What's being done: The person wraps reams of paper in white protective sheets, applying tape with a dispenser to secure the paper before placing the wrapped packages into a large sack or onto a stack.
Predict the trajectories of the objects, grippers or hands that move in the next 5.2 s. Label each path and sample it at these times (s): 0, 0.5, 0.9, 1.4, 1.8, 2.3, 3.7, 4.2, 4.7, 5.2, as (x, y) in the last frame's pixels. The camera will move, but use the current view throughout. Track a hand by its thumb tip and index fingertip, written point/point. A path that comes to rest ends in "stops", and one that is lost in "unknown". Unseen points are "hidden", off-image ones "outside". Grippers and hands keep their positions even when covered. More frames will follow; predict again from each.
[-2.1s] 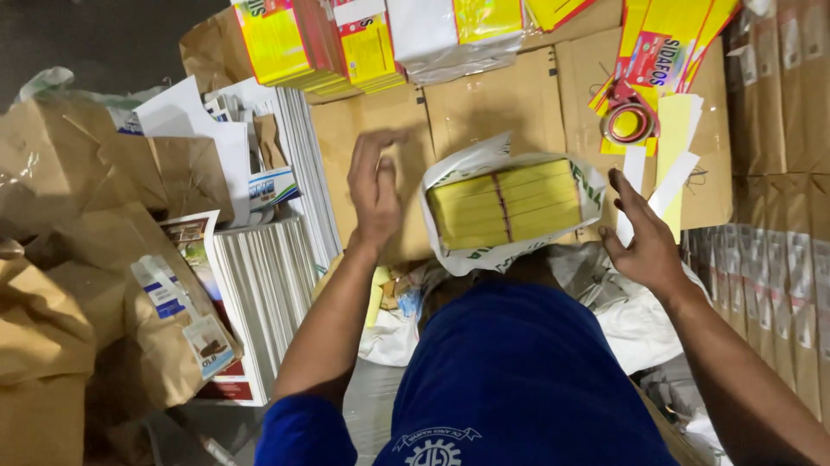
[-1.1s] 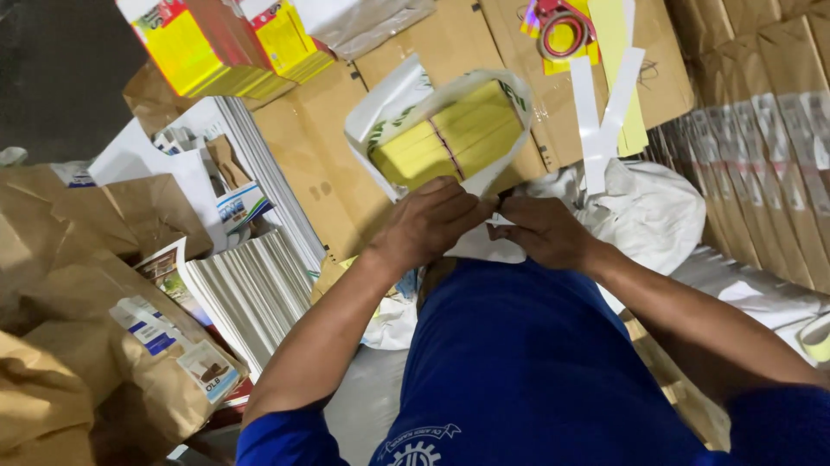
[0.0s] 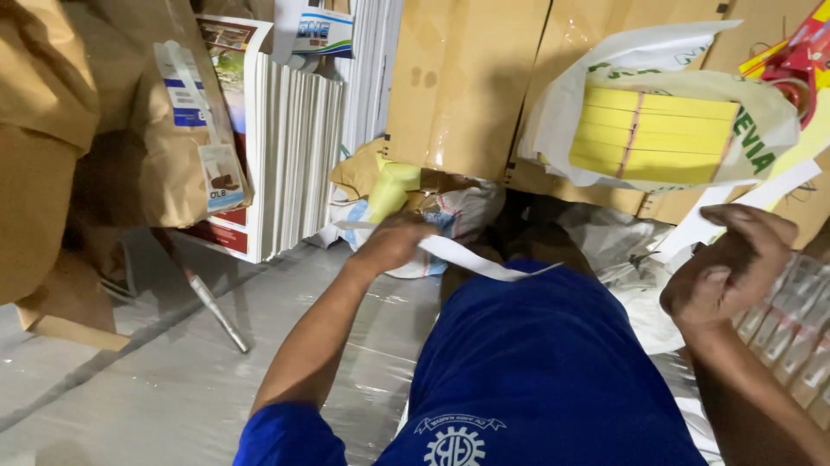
yellow label bundle in white wrapping paper: (655, 129) (655, 129) (650, 130) (666, 113) (663, 99) (667, 57) (642, 125) (643, 112) stops
torn white paper strip: (454, 252) (384, 228) stops
left hand: (419, 243)/(438, 236) (518, 201)/(498, 108) (556, 177)/(577, 101) (541, 167)/(588, 107) (581, 89)/(591, 57) (597, 76)/(626, 33) (555, 187)/(585, 154) (570, 164)/(583, 143) (592, 153)/(584, 136) (601, 153)/(590, 133)
right hand: (729, 277)/(735, 216) (701, 195)/(790, 123) (697, 181)/(744, 108) (713, 193)/(744, 113) (735, 113)/(729, 38) (692, 119)/(680, 81) (679, 195)/(670, 159) (671, 168)/(678, 156) (667, 161)/(678, 149) (666, 160)/(682, 147)

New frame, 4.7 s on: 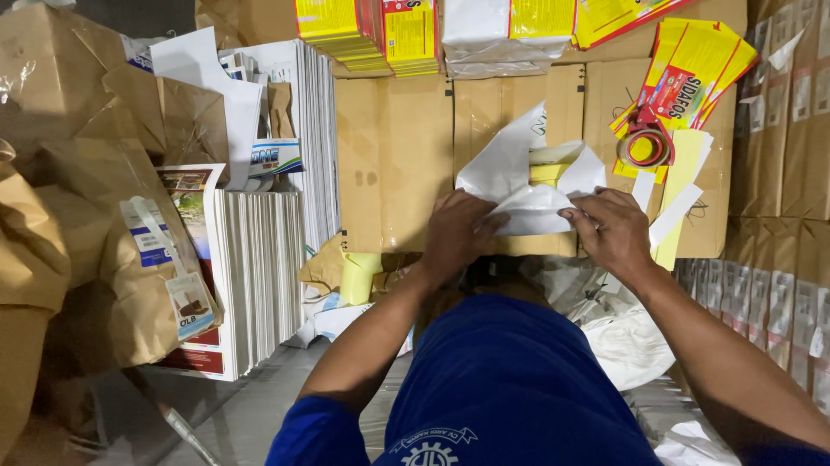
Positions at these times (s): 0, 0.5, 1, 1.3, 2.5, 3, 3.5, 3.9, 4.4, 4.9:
yellow label bundle in white wrapping paper: (532, 185) (533, 182) (534, 181) (537, 185) (530, 202) (514, 195) (514, 179) (517, 172) (516, 173) (508, 178)
left hand: (505, 220)/(495, 207) (511, 221)/(499, 205) (497, 178)/(496, 165) (506, 176)/(500, 169) (495, 205)/(523, 193) (469, 234)/(494, 190) (481, 219)/(498, 186) (485, 217)/(497, 192) (487, 220)/(501, 195) (498, 199)/(497, 184)
right hand: (567, 214)/(572, 202) (566, 213)/(575, 200) (580, 178)/(571, 140) (572, 176)/(568, 165) (577, 181)/(541, 173) (577, 198)/(530, 178) (570, 246)/(527, 179) (563, 215)/(523, 185) (554, 213)/(535, 191) (537, 187)/(543, 173)

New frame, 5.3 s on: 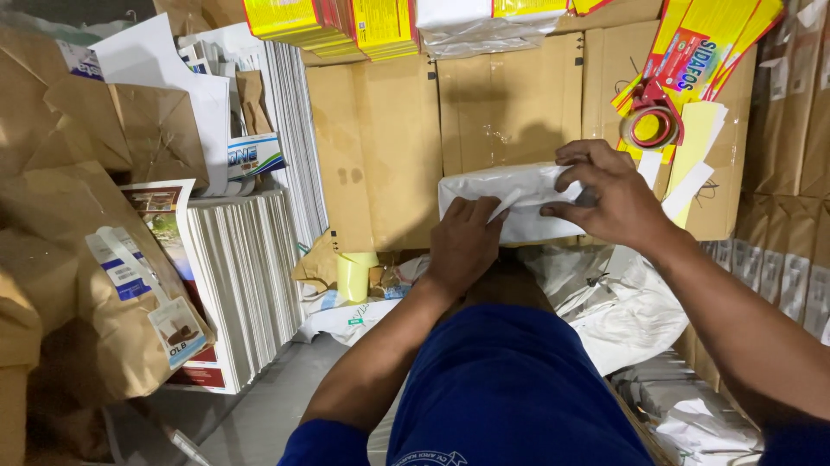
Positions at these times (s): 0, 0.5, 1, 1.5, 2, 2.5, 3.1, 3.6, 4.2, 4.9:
yellow label bundle in white wrapping paper: (516, 205) (520, 211) (521, 215) (528, 202) (538, 165) (533, 174) (516, 210) (512, 221) stops
red tape dispenser: (651, 120) (651, 120) (651, 120) (651, 120) (659, 109) (666, 103) (610, 142) (568, 198) (547, 202) (550, 212)
left hand: (503, 215)/(497, 206) (511, 203)/(497, 195) (516, 205)/(505, 193) (515, 198)/(505, 190) (511, 176)/(511, 170) (518, 177)/(499, 167) (517, 181)/(515, 179) (511, 158)/(527, 186) (521, 173)/(524, 183) (530, 160)/(521, 157)
right hand: (547, 213)/(562, 190) (539, 208)/(561, 198) (543, 196)/(542, 185) (525, 191)/(525, 179) (677, 100)/(698, 75) (670, 88)/(690, 66) (587, 155)/(580, 127) (570, 229)/(564, 197) (566, 238)/(554, 205) (541, 259)/(550, 205)

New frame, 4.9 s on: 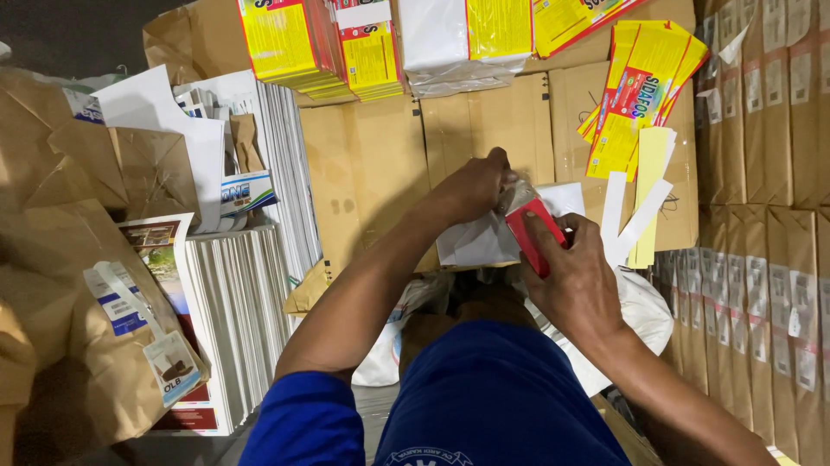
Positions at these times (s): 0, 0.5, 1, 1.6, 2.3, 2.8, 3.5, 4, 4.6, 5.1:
yellow label bundle in white wrapping paper: (495, 233) (516, 228) (518, 232) (514, 241) (513, 236) (527, 228) (513, 228) stops
red tape dispenser: (532, 228) (514, 253) (518, 246) (527, 251) (521, 257) (529, 325) (563, 352) (545, 359) (555, 350) (576, 334)
left hand: (509, 178)/(501, 176) (495, 162)/(481, 157) (497, 198)/(484, 183) (499, 248)/(481, 236) (498, 234)/(492, 217) (493, 226)/(498, 216) (533, 325)/(528, 300) (478, 313)/(501, 315) (440, 278)/(432, 272) (442, 296)/(436, 288)
right hand: (526, 269)/(530, 216) (498, 288)/(524, 241) (506, 266)/(524, 231) (523, 253)/(527, 228) (514, 258)/(529, 242) (521, 359)/(538, 314) (564, 371)/(558, 334) (566, 397)/(541, 355) (574, 389)/(552, 345) (585, 374)/(564, 325)

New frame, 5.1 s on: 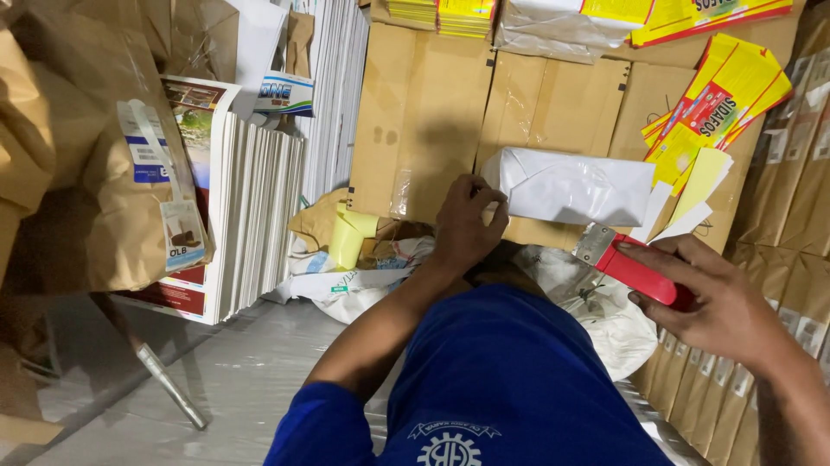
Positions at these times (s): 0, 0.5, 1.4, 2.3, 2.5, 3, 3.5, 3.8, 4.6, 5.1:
red tape dispenser: (633, 267) (642, 251) (592, 251) (583, 271) (579, 272) (645, 257) (620, 250) (589, 268) (653, 260) (610, 214)
left hand: (503, 208)/(500, 198) (503, 212)/(509, 188) (516, 209)/(536, 227) (534, 257)/(545, 245) (536, 268)/(547, 257) (526, 238)/(539, 247) (547, 239)/(566, 248) (545, 267)/(553, 257) (460, 172)/(463, 172) (439, 180)/(438, 188)
right hand: (633, 303)/(628, 251) (639, 287)/(643, 231) (617, 281)/(592, 235) (616, 299)/(586, 258) (611, 301)/(580, 261) (688, 283)/(658, 223) (668, 280)/(642, 216) (621, 307)/(594, 266) (673, 319)/(645, 266) (643, 256)/(607, 204)

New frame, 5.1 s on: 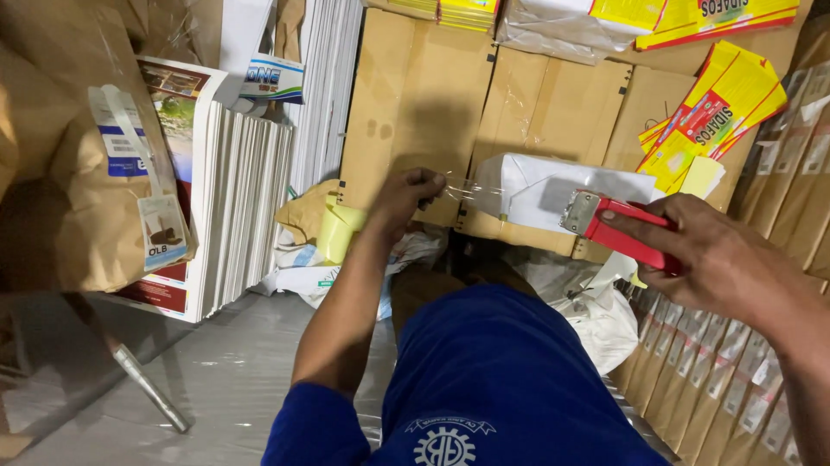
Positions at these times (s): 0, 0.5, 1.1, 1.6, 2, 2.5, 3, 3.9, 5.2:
yellow label bundle in white wrapping paper: (565, 194) (565, 194) (587, 202) (591, 198) (585, 203) (601, 198) (575, 195) stops
red tape dispenser: (622, 230) (612, 216) (661, 225) (724, 234) (759, 225) (701, 260) (700, 267) (643, 342) (668, 260)
left hand: (443, 181)/(442, 188) (491, 188)/(473, 186) (556, 177)/(509, 138) (623, 221)/(654, 185) (659, 246)/(676, 222) (636, 236)/(644, 181) (470, 175)/(492, 170) (547, 264)/(572, 297) (468, 190)/(471, 194)
right hand: (653, 275)/(621, 220) (636, 257)/(609, 206) (685, 264)/(658, 211) (753, 270)/(717, 220) (705, 240)/(693, 225) (686, 268)/(708, 243) (707, 277)/(727, 252) (654, 365)/(670, 322) (691, 301)/(668, 252)

